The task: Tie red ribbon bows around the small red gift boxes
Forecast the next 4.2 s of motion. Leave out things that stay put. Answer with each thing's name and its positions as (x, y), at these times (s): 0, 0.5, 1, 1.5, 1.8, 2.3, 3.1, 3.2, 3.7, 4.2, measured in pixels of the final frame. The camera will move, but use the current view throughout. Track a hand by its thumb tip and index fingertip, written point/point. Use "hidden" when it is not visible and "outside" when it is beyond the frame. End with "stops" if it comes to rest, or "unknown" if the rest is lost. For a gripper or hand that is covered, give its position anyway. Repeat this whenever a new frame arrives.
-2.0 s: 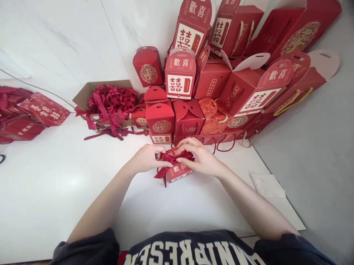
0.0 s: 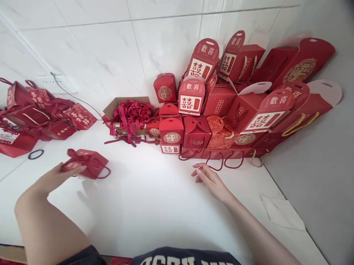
small red gift box with round gold emblem: (171, 132) (171, 132) (171, 128) (168, 152) (189, 181) (188, 179) (189, 172) (190, 171) (187, 171) (184, 169)
right hand: (199, 170)/(194, 168) (196, 170)/(193, 169) (194, 172)/(193, 169) (200, 170)/(196, 167) (204, 176)/(196, 172) (198, 180)/(190, 171) (197, 174)/(196, 155) (197, 175)/(197, 155) (196, 178)/(190, 163) (192, 180)/(186, 168)

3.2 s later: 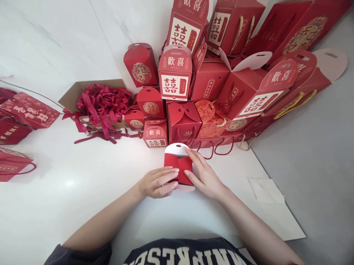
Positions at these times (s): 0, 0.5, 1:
small red gift box with round gold emblem: (179, 169) (176, 169) (172, 166)
left hand: (173, 189)/(174, 187) (167, 172)/(176, 160) (119, 127)/(121, 125)
right hand: (187, 172)/(186, 150) (186, 175)/(178, 161) (182, 178)/(175, 166)

